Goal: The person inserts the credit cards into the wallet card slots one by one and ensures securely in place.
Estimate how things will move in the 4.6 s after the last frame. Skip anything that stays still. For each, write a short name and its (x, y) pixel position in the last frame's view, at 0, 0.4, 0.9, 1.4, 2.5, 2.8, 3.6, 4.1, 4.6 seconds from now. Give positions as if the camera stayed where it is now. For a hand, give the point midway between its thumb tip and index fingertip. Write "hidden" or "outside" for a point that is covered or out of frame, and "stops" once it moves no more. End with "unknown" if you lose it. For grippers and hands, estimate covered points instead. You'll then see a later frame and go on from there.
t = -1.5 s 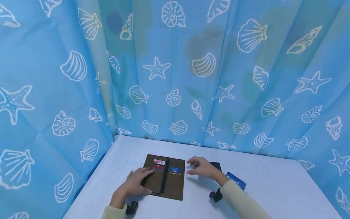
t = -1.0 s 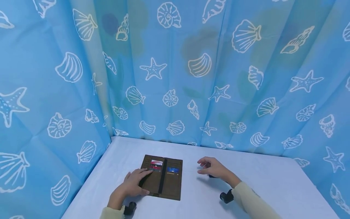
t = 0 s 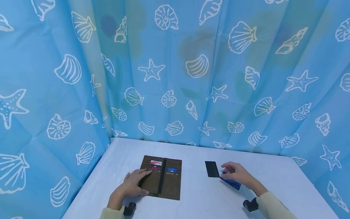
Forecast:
blue credit card: (230, 180) (230, 180) (230, 180) (229, 180) (220, 170) (213, 167) (199, 158) (190, 155) (180, 156)
right hand: (222, 169) (226, 171) (228, 173) (228, 174) (221, 161) (214, 160) (202, 151) (194, 149) (184, 149)

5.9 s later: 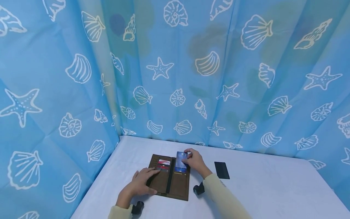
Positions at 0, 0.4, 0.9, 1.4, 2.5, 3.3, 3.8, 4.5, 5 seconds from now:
blue credit card: (182, 161) (181, 163) (181, 165) (180, 167) stops
right hand: (186, 154) (186, 157) (185, 160) (184, 162) (183, 165) stops

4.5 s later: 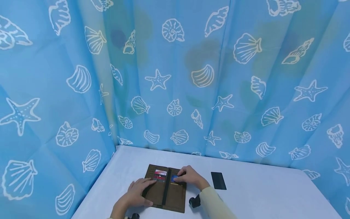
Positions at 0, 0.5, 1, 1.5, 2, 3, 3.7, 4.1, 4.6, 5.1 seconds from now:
black credit card: (218, 181) (218, 181) (218, 181) (218, 181) (218, 181) (218, 180) (218, 182) (217, 182) (216, 174) (212, 168)
right hand: (178, 173) (179, 175) (186, 170) (201, 166) (212, 165) (216, 174) (218, 176) (217, 175) (216, 166) (215, 162)

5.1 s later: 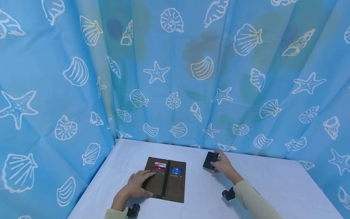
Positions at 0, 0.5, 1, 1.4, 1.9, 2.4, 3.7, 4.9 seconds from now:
black credit card: (211, 161) (198, 158) (187, 155) (180, 159) (178, 159) (177, 159) (178, 161) (178, 164)
right hand: (213, 155) (203, 152) (192, 150) (185, 152) (183, 153) (183, 154) (183, 157) (183, 161)

